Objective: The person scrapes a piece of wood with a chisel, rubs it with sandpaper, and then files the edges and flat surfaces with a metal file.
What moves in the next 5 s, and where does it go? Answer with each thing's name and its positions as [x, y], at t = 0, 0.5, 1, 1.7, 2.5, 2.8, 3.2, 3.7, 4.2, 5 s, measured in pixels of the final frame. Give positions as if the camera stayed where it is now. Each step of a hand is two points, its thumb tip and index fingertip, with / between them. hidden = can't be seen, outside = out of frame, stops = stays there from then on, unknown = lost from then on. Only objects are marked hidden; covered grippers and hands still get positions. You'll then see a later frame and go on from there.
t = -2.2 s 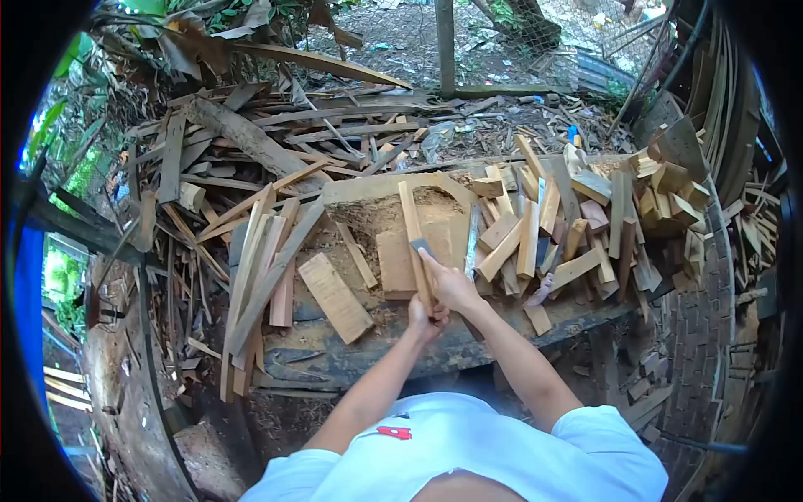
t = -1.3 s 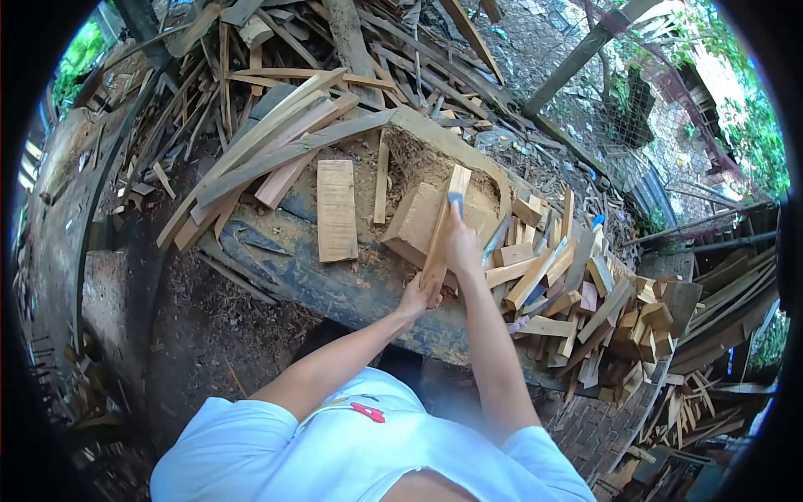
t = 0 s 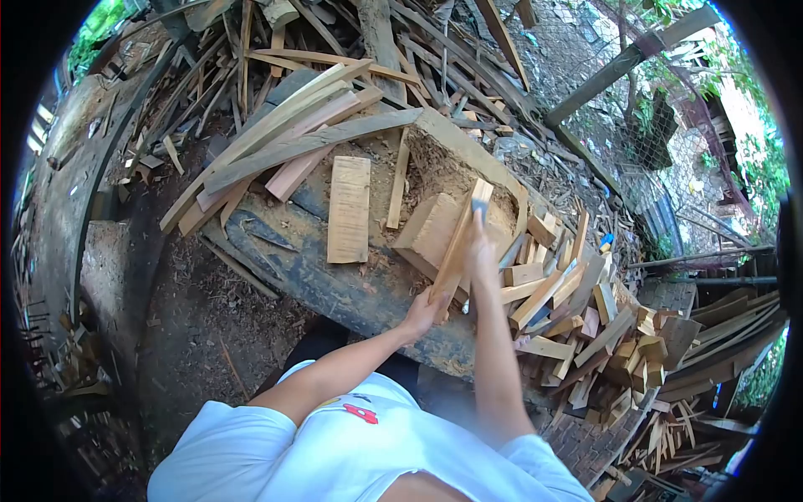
light brown wooden stick: [460, 246] [462, 244] [461, 248] [460, 247] [397, 204] [435, 238] [431, 249] [436, 248] [449, 262] [469, 277]
chisel with brown handle: [479, 220] [477, 221] [477, 217] [463, 246] [476, 283] [463, 288] [459, 291] [484, 224] [487, 210] [487, 210]
left hand: [448, 292]/[448, 294] [447, 294]/[448, 295] [446, 291]/[446, 296] [447, 292]/[446, 297] [366, 253]/[357, 237] [355, 252]/[388, 233] [350, 257]/[388, 239] [396, 290]/[394, 286] [415, 284]/[420, 303] [433, 293]/[437, 314]
right hand: [477, 239]/[483, 207] [475, 245]/[481, 214] [479, 238]/[487, 209] [469, 269]/[475, 235] [473, 299]/[492, 278] [463, 309]/[482, 288] [458, 312]/[478, 293] [484, 256]/[499, 243] [538, 322]/[545, 324] [551, 316]/[551, 317]

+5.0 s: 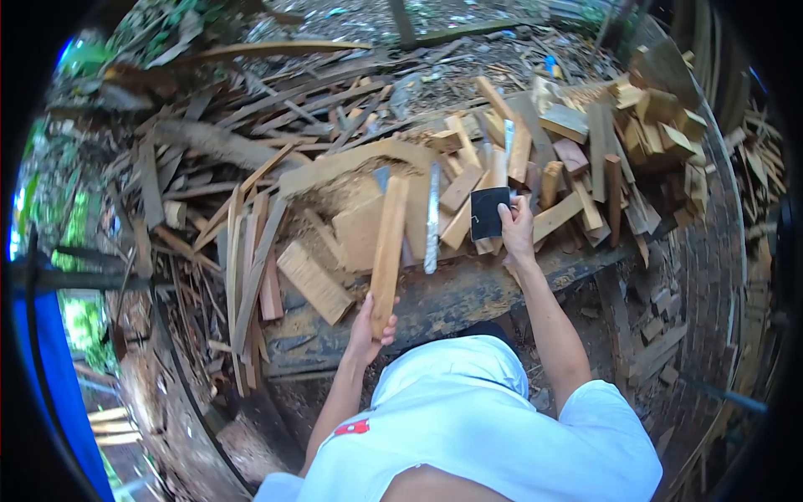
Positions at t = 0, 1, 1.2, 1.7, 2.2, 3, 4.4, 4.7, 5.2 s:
light brown wooden stick: [388, 255] [348, 260] [347, 276] [356, 260] [356, 276] [359, 271] [354, 271] [354, 273] [345, 276]
dark sandpaper piece: [489, 212] [321, 285] [349, 239] [330, 281] [361, 223] [377, 184] [356, 214] [357, 199] [350, 219]
left hand: [368, 294]/[396, 301] [334, 321]/[339, 299] [341, 317]/[343, 299] [345, 317]/[340, 303] [334, 305]/[359, 304] [339, 308]/[361, 309] [330, 300]/[355, 303] [337, 293]/[364, 302] [321, 308]/[338, 293]
right hand: [498, 203]/[501, 203] [345, 299]/[326, 285] [355, 258]/[345, 246] [346, 294]/[333, 287] [368, 239]/[355, 229] [388, 198]/[381, 191] [366, 231]/[355, 218] [363, 210]/[359, 204] [353, 234]/[351, 229]

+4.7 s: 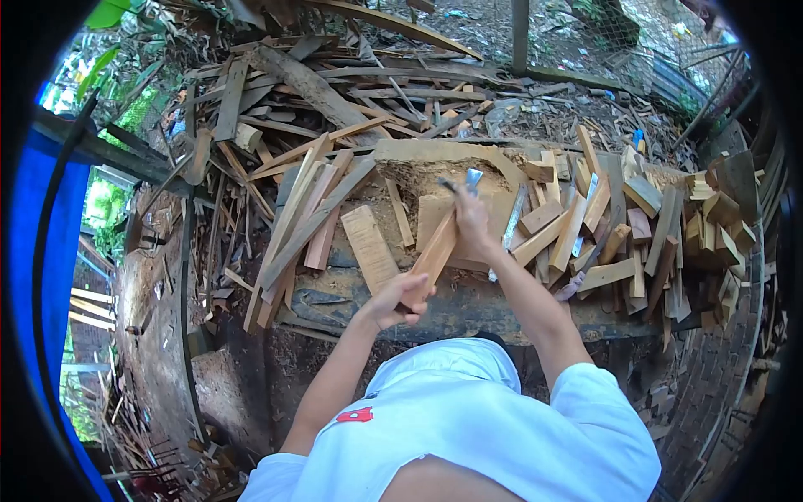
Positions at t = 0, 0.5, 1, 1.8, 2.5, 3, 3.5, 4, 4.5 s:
light brown wooden stick: [437, 251] [429, 250] [428, 245] [433, 248] [432, 255] [441, 255] [434, 258] [449, 257] [458, 258]
dark sandpaper piece: [454, 188] [445, 203] [433, 224] [462, 213] [442, 223] [475, 219] [478, 211] [458, 228] [462, 238]
left hand: [414, 263]/[433, 282] [396, 270]/[413, 264] [388, 276]/[400, 262] [391, 273]/[416, 268] [406, 284]/[414, 274] [415, 307]/[391, 267] [408, 291]/[399, 266] [423, 284]/[415, 249] [430, 288]/[430, 267]
right hand: [456, 200]/[454, 194] [443, 216]/[441, 212] [438, 244]/[431, 231] [457, 232]/[452, 221] [453, 241]/[444, 226] [476, 233]/[472, 222] [476, 223]/[472, 214] [467, 244]/[460, 236] [472, 253]/[467, 238]

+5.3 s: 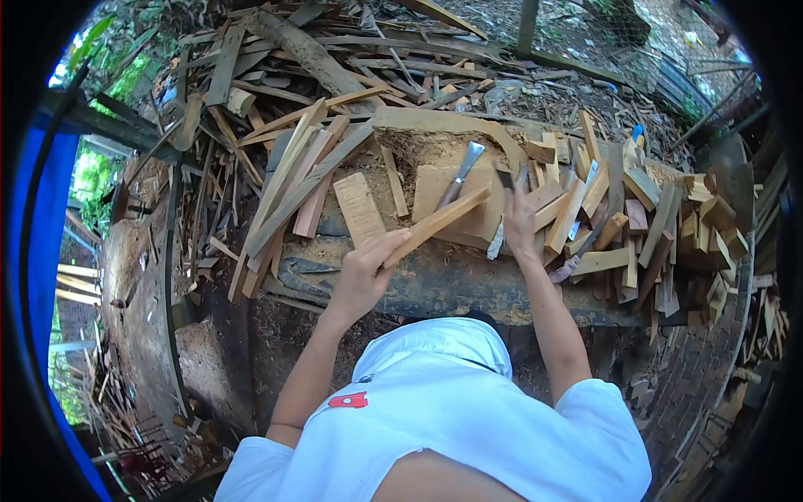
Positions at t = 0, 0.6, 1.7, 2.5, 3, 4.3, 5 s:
light brown wooden stick: [434, 225] [429, 229] [419, 218] [411, 220] [412, 220] [416, 223] [430, 220]
dark sandpaper piece: [506, 181] [473, 194] [397, 212] [416, 199] [468, 186] [421, 195] [416, 197]
left hand: [391, 259]/[405, 236] [402, 271]/[374, 202] [393, 257]/[391, 225] [382, 249]/[381, 224] [380, 246]/[382, 222] [380, 247]/[344, 193] [395, 235]/[375, 183]
right hand: [508, 191]/[508, 183] [476, 216]/[475, 204] [422, 234]/[411, 219] [429, 223]/[419, 204] [470, 203]/[466, 191] [429, 219]/[422, 200] [436, 221]/[425, 200]

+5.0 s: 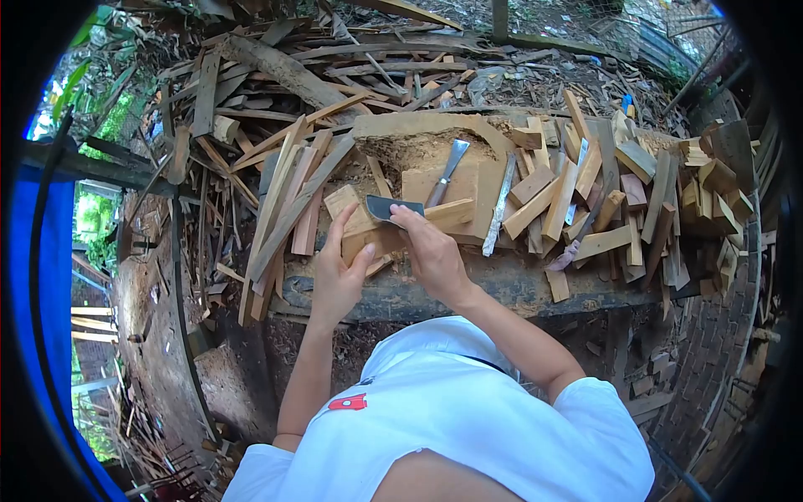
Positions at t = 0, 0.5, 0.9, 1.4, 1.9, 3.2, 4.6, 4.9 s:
light brown wooden stick: [408, 231] [404, 215] [399, 219] [400, 222] [396, 230] [404, 230] [420, 222] [423, 225]
dark sandpaper piece: [393, 210] [399, 197] [423, 191] [405, 199] [432, 206] [408, 200] [393, 231] [392, 229]
left hand: [375, 251]/[349, 201] [370, 243]/[354, 195] [368, 252]/[368, 230] [361, 252]/[365, 229] [355, 242]/[341, 205] [370, 272]/[379, 232] [371, 268]/[366, 207] [374, 267]/[365, 198]
right hand: [416, 230]/[402, 212] [417, 223]/[406, 203] [435, 212]/[427, 199] [422, 221]/[414, 204] [440, 223]/[436, 209] [422, 218]/[413, 201] [411, 249]/[397, 229] [410, 244]/[392, 230]

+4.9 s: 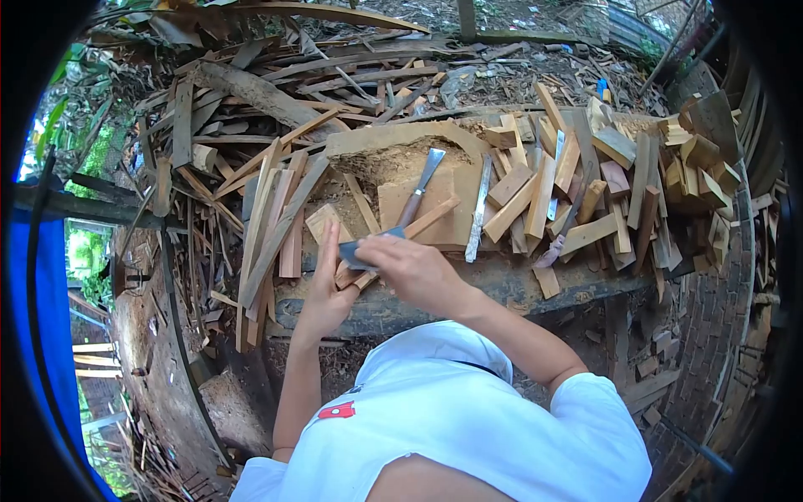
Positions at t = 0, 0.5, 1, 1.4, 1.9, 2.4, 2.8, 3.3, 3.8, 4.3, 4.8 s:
light brown wooden stick: [398, 243] [398, 241] [393, 251] [386, 250] [384, 248] [384, 243] [388, 240] [379, 237] [372, 236] [368, 230] [366, 233]
dark sandpaper piece: [365, 252] [363, 254] [436, 198] [435, 202] [439, 198] [443, 195] [369, 230] [391, 208] [421, 196] [425, 198] [443, 189]
left hand: [353, 290]/[337, 222] [352, 293]/[330, 225] [356, 296]/[373, 244] [366, 282]/[372, 251] [347, 267]/[355, 252] [350, 267]/[349, 253] [358, 270]/[349, 253] [344, 261]/[338, 240] [357, 261]/[337, 238] [344, 245]/[334, 234] [338, 251]/[328, 242]
right hand: [384, 265]/[365, 253] [391, 266]/[372, 254] [447, 209]/[442, 197] [436, 212]/[433, 198] [444, 208]/[444, 196] [446, 204]/[446, 194] [393, 247]/[381, 231] [406, 230]/[396, 210] [425, 209]/[419, 197] [427, 208]/[424, 195] [445, 195]/[445, 190]

